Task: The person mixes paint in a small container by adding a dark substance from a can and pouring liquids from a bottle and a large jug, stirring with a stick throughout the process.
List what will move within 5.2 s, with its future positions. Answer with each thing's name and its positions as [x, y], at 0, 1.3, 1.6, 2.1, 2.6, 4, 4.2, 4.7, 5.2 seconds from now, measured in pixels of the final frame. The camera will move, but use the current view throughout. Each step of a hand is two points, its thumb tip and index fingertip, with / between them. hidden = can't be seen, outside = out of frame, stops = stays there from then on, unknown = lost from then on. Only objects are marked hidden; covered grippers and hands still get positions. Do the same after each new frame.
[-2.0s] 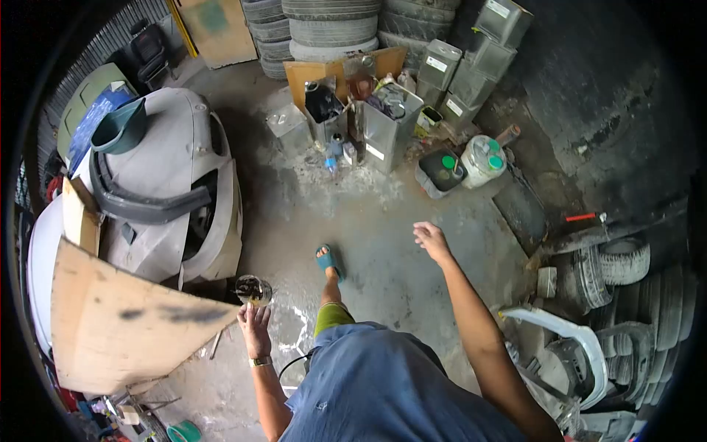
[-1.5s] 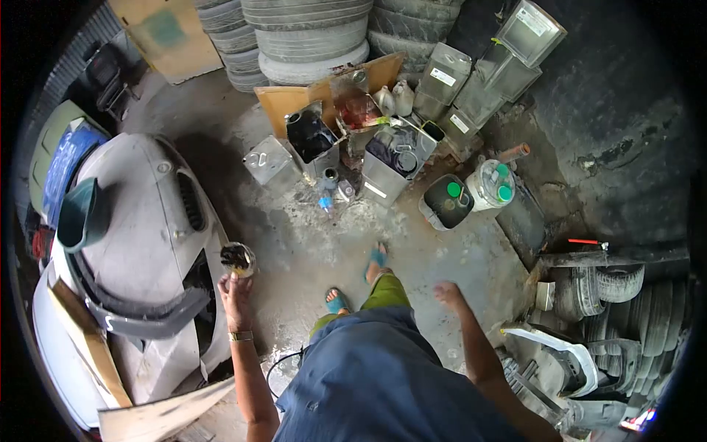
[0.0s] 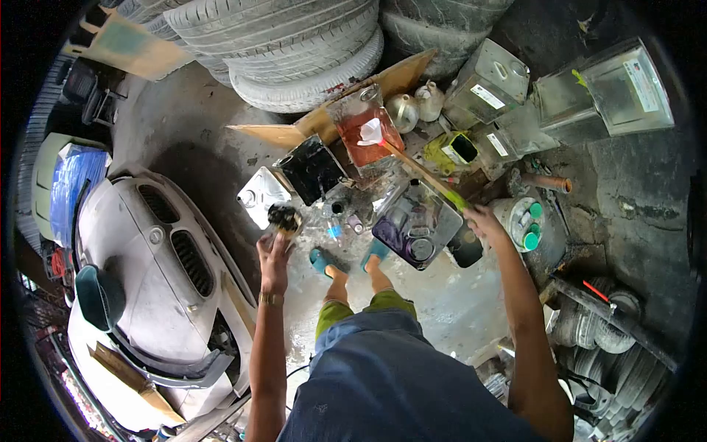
small clear plastic mixing cup: [283, 221] hidden hidden hidden hidden [284, 232] [287, 249] [281, 277] [283, 281]
short stirring stick: hidden hidden hidden hidden hidden [307, 227] [301, 257] [282, 285] [277, 299]
long wooden ladle with plastic scoop and green grip: [418, 168] [481, 155] [486, 158] [494, 150] [496, 148] hidden [396, 159] stops
left hand: [280, 235]/[274, 230] [357, 111]/[337, 111] [364, 115]/[343, 111] [362, 115]/[341, 113] [361, 114]/[341, 111] [286, 251]/[266, 237] [289, 267]/[269, 254] [289, 294]/[268, 280] [291, 298]/[269, 283]
right hand: [464, 207]/[468, 213] [560, 291]/[566, 285] [564, 298]/[566, 292] [570, 298]/[575, 289] [574, 300]/[581, 288] [376, 190]/[371, 167] [324, 274]/[304, 258] [286, 285]/[286, 281] [294, 286]/[291, 281]

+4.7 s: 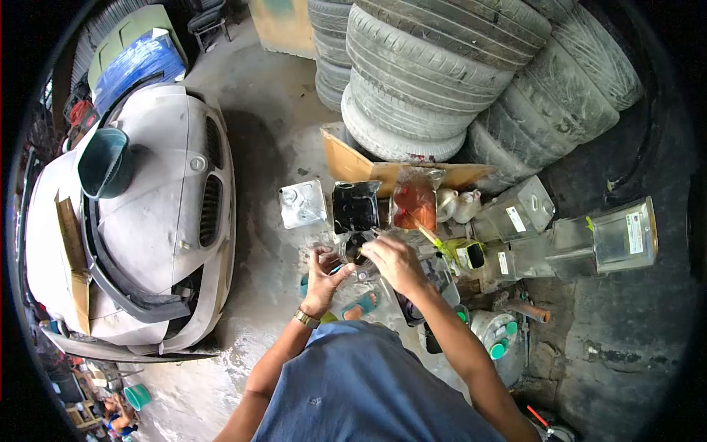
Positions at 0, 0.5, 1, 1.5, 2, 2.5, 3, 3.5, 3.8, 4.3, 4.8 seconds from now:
small clear plastic mixing cup: [350, 251] [347, 255] [350, 257] [346, 254] [342, 257] [293, 263] [239, 250] [274, 249] [303, 248] [319, 240] [323, 243]
short stirring stick: [365, 250] [365, 253] [365, 258] [365, 254] [358, 257] [322, 261] [267, 243] [306, 257] [337, 263] [347, 267] hidden
left hand: [353, 265]/[332, 249] [349, 270]/[328, 252] [346, 270]/[328, 252] [342, 270]/[326, 253] [337, 271]/[320, 255] [290, 275]/[277, 262] [243, 261]/[232, 250] [272, 257]/[264, 247] [299, 252]/[294, 246] [317, 246]/[314, 237] [320, 245]/[318, 236]
right hand: [369, 251]/[370, 249] [371, 256]/[370, 253] [377, 259]/[378, 253] [390, 259]/[390, 250] [379, 264]/[375, 253] [343, 269]/[334, 258] [275, 238]/[275, 240] [315, 259]/[313, 259] [342, 266]/[340, 265] [356, 263]/[356, 266] [355, 254]/[356, 255]

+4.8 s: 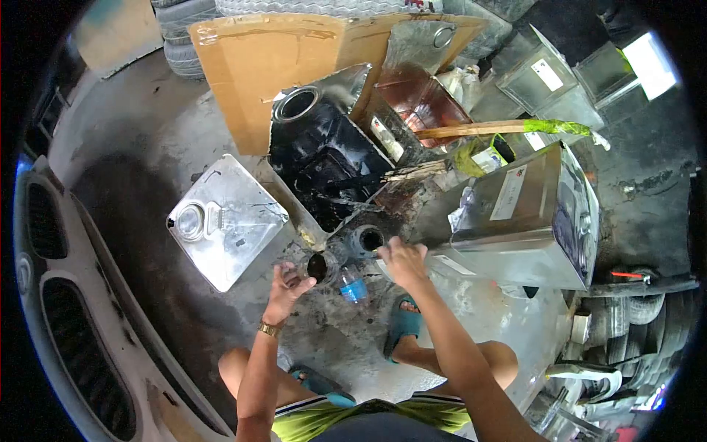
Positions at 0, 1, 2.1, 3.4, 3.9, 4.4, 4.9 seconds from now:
small clear plastic mixing cup: [315, 269] [324, 276] [328, 276] [333, 272] [329, 273] stops
long black-coated stick: [389, 248] [388, 242] [401, 254] [409, 284] [426, 274] [395, 253] [401, 253]
left hand: [313, 279]/[294, 263] [321, 286]/[303, 267] [325, 285]/[308, 266] [328, 278]/[316, 255] [321, 280]/[309, 255] [323, 287]/[305, 257] [324, 288]/[307, 253]
right hand: [389, 245]/[391, 245] [403, 241]/[401, 239] [425, 260]/[427, 262] [462, 304]/[465, 305] [482, 297]/[482, 301] [408, 257]/[410, 252] [396, 299]/[379, 280]

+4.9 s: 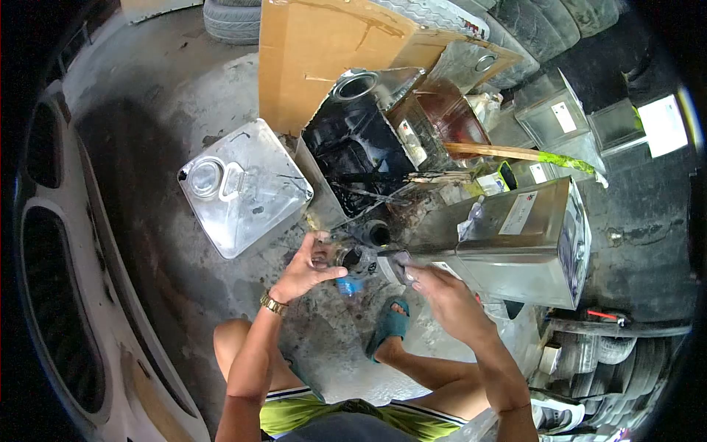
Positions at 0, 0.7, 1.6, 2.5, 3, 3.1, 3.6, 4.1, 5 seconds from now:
small clear plastic mixing cup: [346, 259] [352, 270] [354, 272] [354, 264] [351, 255] stops
short stirring stick: [404, 273] [374, 282] [364, 283] [364, 275] [374, 260] [363, 272] [372, 252] [370, 258] [368, 267]
left hand: [344, 270]/[328, 234] [352, 279]/[337, 236] [352, 280]/[339, 242] [353, 273]/[346, 249] [347, 271]/[339, 246] [345, 270]/[336, 246] stops
right hand: [423, 287]/[411, 266] [390, 287]/[387, 281] [378, 289]/[376, 285] [377, 281]/[376, 277] [384, 272]/[382, 267] [378, 277]/[377, 273] [378, 266]/[379, 265] [368, 271]/[367, 265] [376, 281]/[371, 268]

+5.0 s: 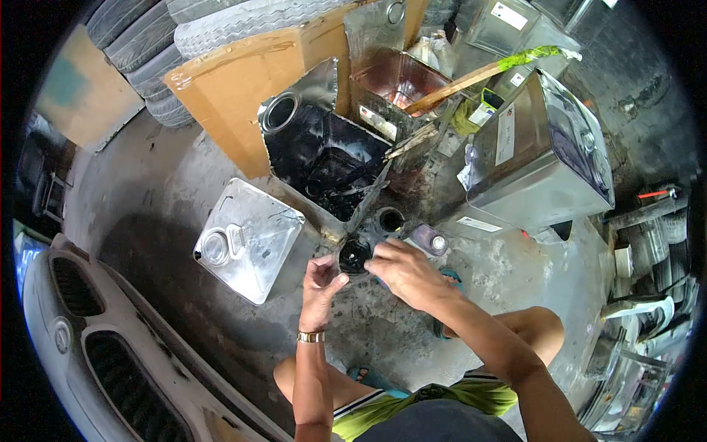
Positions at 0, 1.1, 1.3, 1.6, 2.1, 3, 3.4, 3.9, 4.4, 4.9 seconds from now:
short stirring stick: [363, 263] [364, 258] [364, 257] [357, 263] [364, 259] [372, 250] [382, 258] [398, 259] [401, 253] [371, 267]
right hand: [377, 272]/[367, 263] [370, 267]/[364, 262] [378, 266]/[371, 260] [376, 269]/[368, 258] [376, 267]/[367, 256] [391, 252]/[388, 245] [410, 265]/[399, 255] [426, 266]/[416, 259] [420, 248]/[417, 246] [395, 276]/[384, 269]

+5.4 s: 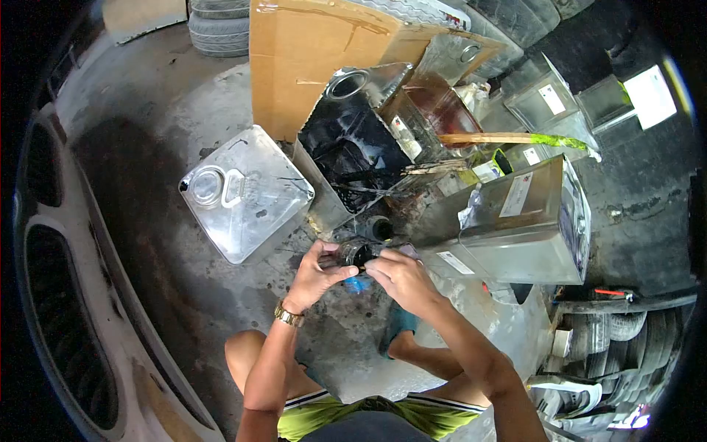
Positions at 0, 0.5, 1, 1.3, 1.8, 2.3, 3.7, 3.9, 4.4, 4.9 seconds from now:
short stirring stick: [366, 266] [368, 272] [371, 256] [372, 257] [374, 247] [380, 244] [391, 265] [401, 270] [405, 262] [411, 265]
right hand: [379, 266]/[378, 261] [383, 273]/[380, 267] [379, 257]/[377, 255] [380, 260]/[378, 256] [379, 253]/[377, 248] [384, 254]/[383, 250] [414, 292]/[405, 275] [424, 296]/[416, 279] [426, 273]/[425, 263] [434, 278]/[434, 269]

